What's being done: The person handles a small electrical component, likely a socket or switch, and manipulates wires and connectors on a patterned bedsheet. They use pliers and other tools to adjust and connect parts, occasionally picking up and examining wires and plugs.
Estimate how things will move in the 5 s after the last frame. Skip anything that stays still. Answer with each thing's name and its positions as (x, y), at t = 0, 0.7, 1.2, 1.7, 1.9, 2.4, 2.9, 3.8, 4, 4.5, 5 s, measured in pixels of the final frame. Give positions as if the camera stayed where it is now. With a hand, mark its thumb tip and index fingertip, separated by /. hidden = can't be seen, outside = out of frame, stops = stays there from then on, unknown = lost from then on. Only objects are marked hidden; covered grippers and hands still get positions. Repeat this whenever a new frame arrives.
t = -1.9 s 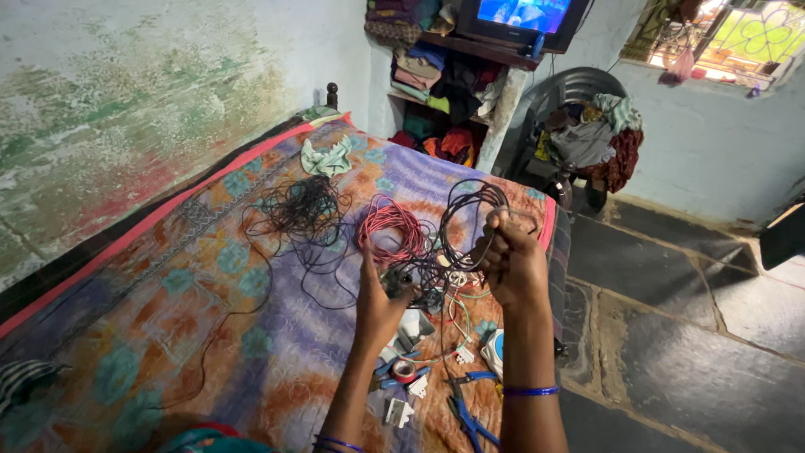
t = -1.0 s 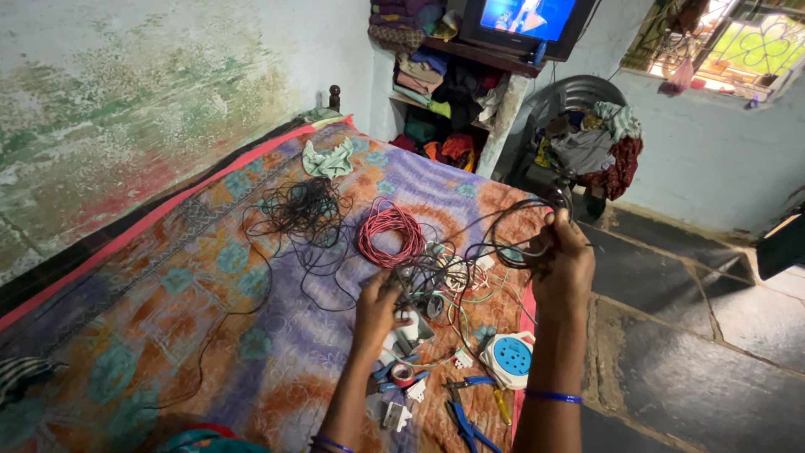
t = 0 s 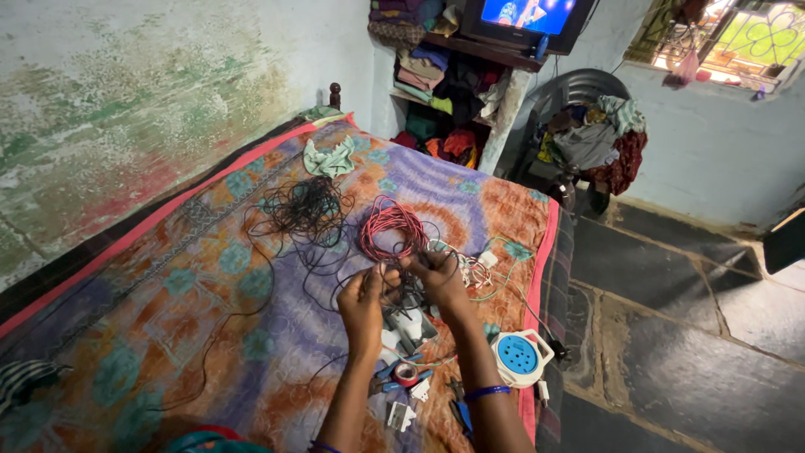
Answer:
coiled black wire: (413, 267) (536, 248) (530, 264) (457, 266) (459, 260) (450, 258) (467, 267) (544, 227) (526, 196) (451, 255) (531, 230)
left hand: (377, 269)/(387, 269) (290, 233)/(305, 239) (287, 215)/(292, 216) (428, 290)/(421, 272) (435, 301)/(435, 290) (405, 230)/(405, 228) (392, 231)/(394, 227) (450, 308)/(442, 308) (468, 309)/(472, 303) (434, 243)/(443, 234) (397, 232)/(385, 214)
right hand: (404, 260)/(404, 264) (594, 232)/(595, 244) (539, 245)/(532, 252) (461, 251)/(478, 263) (478, 242)/(488, 255) (489, 226)/(478, 250) (491, 246)/(486, 267) (587, 208)/(567, 202) (503, 210)/(496, 208) (451, 249)/(449, 264) (590, 216)/(587, 228)

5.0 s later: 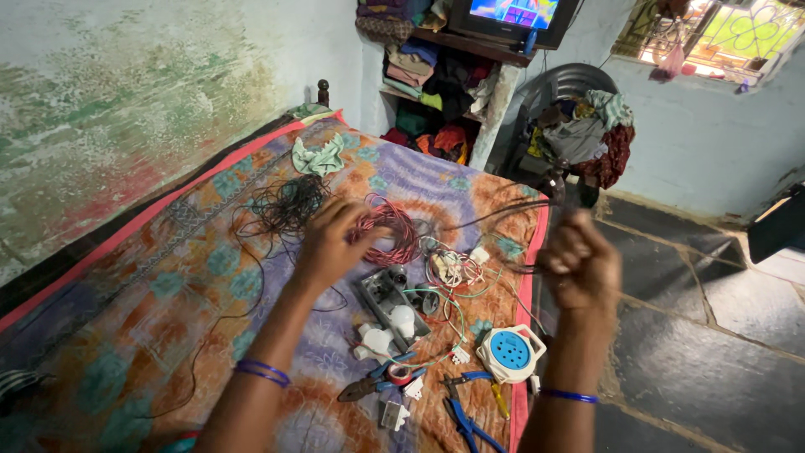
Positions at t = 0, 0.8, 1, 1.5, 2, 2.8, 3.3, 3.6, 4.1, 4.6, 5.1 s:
coiled black wire: (522, 230) (501, 228) (468, 225) (614, 224) (654, 240) (449, 244) (437, 246) (442, 249) (487, 241) (453, 242) (446, 238)
left hand: (384, 235)/(371, 217) (358, 268)/(349, 244) (426, 323)/(429, 276) (386, 313)/(389, 312) (369, 266)/(370, 276) (392, 248)/(399, 250) (409, 258)/(417, 248) (411, 266)/(417, 253) (312, 226)/(321, 228) (362, 262)/(352, 237) (413, 284)/(408, 255)
right hand: (582, 214)/(579, 227) (557, 206)/(535, 212) (516, 207)/(499, 213) (698, 227)/(679, 228) (723, 242)/(697, 248) (445, 253)/(465, 263) (441, 244)/(456, 265) (458, 238)/(471, 256) (512, 230)/(501, 234) (484, 228)/(475, 240) (470, 232)/(463, 245)

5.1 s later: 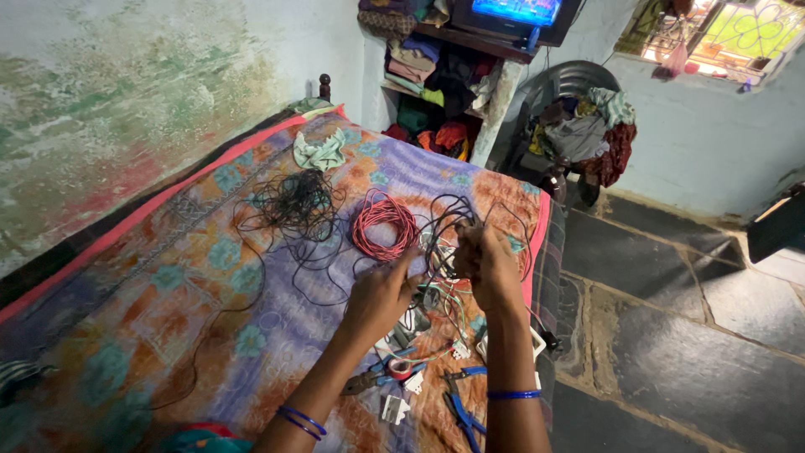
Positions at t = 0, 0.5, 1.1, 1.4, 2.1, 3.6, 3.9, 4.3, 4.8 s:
coiled black wire: (450, 234) (513, 226) (553, 243) (493, 246) (501, 239) (500, 240) (566, 252) (552, 274) (427, 273)
left hand: (417, 280)/(412, 251) (402, 275)/(403, 288) (301, 231)/(301, 226) (365, 282)/(358, 239) (400, 266)/(399, 257) (332, 205)/(327, 210) (234, 192)/(233, 201) (224, 202)/(216, 203) (398, 300)/(396, 265)
right hand: (475, 228)/(468, 242) (540, 223)/(526, 232) (592, 230)/(581, 235) (519, 223)/(517, 237) (510, 223)/(502, 233) (516, 232)/(508, 216) (575, 244)/(572, 248) (549, 265)/(545, 274) (424, 255)/(431, 264)

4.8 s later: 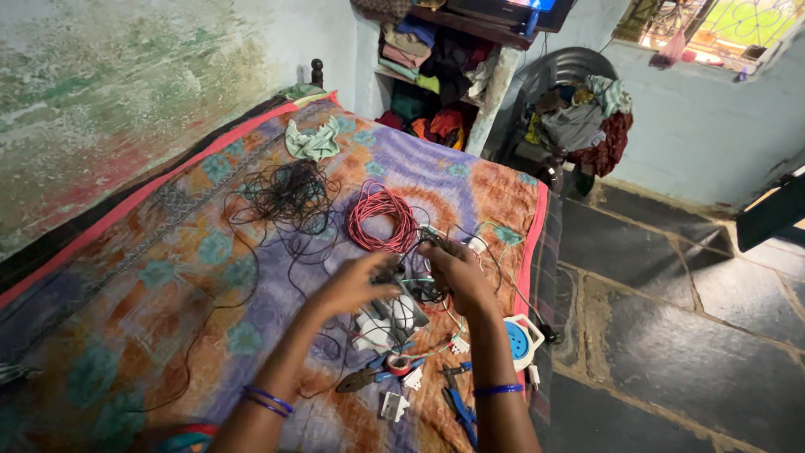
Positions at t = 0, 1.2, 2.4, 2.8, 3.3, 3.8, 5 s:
coiled black wire: (428, 267) (424, 259) (570, 225) (579, 224) (598, 224) (629, 228) (453, 234)
left hand: (397, 294)/(395, 258) (403, 217)/(406, 211) (414, 274)/(412, 262) (415, 279)/(412, 273) (390, 276)/(388, 262) (324, 268)/(326, 265) (465, 244)/(446, 201)
right hand: (425, 248)/(432, 257) (471, 222)/(457, 253) (658, 222)/(616, 231) (667, 224)/(620, 231) (687, 230)/(639, 237) (734, 245)/(685, 246) (529, 208)/(511, 232)

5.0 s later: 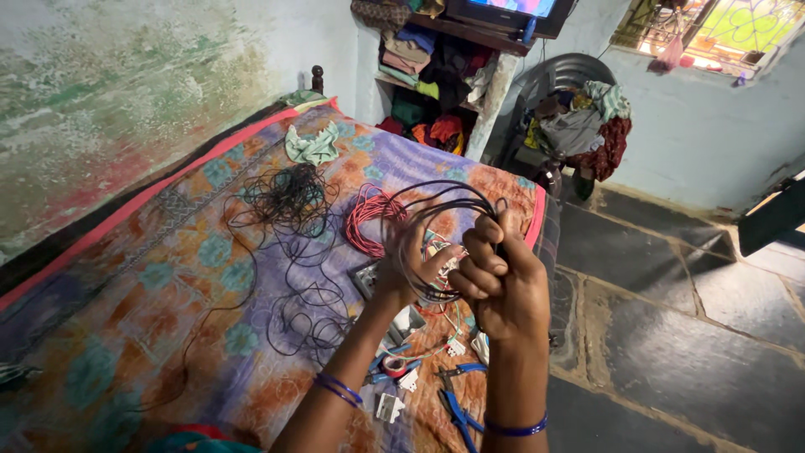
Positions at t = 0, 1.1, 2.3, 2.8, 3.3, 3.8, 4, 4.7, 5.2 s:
coiled black wire: (443, 239) (452, 273) (478, 261) (468, 269) (427, 257) (465, 234) (520, 219) (456, 231) (443, 258)
left hand: (456, 249)/(437, 207) (466, 300)/(482, 225) (474, 286)/(479, 304) (473, 292)/(483, 304) (392, 259)/(411, 265) (414, 274)/(423, 278) (433, 304)/(432, 302) (479, 265)/(474, 257) (466, 219)/(449, 208)
right hand: (514, 213)/(497, 237) (489, 256)/(482, 282) (488, 226)/(481, 236) (464, 248)/(461, 242) (468, 234)/(457, 247) (521, 212)/(509, 229) (581, 225)/(557, 232) (474, 226)/(464, 231) (485, 222)/(463, 248)

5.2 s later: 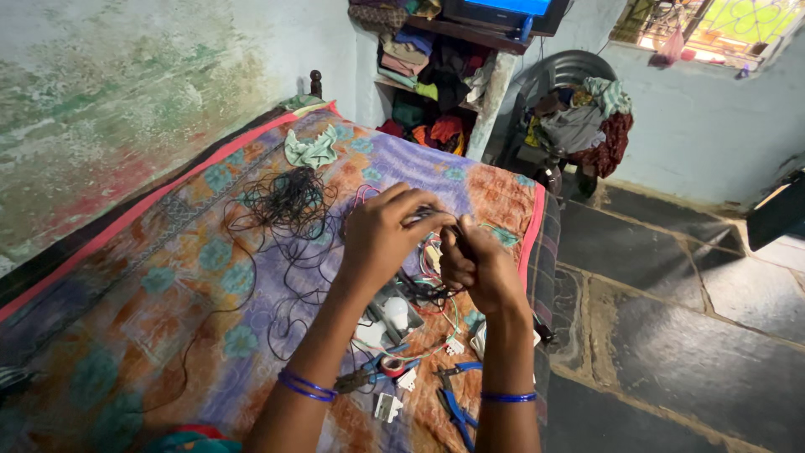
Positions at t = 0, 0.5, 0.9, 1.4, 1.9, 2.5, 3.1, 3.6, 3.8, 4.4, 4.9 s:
coiled black wire: (430, 254) (478, 248) (564, 220) (453, 220) (478, 258) (515, 226) (512, 208) (435, 248) (431, 262) (548, 203) (509, 206)
left hand: (451, 215)/(434, 205) (394, 232)/(401, 232) (421, 299)/(424, 299) (459, 290)/(452, 297) (346, 194)/(343, 196) (406, 257)/(405, 249) (450, 312)/(462, 299) (429, 227)/(437, 208) (396, 207)/(410, 189) (410, 287)/(411, 280) (422, 264)/(425, 254)
right hand: (472, 218)/(451, 245) (545, 211)/(532, 229) (631, 222)/(608, 222) (466, 216)/(456, 230) (534, 226)/(522, 241) (574, 211)/(556, 219) (501, 212)/(492, 213) (451, 226)/(444, 244) (472, 226)/(453, 257) (622, 213)/(596, 214) (496, 209)/(492, 219)

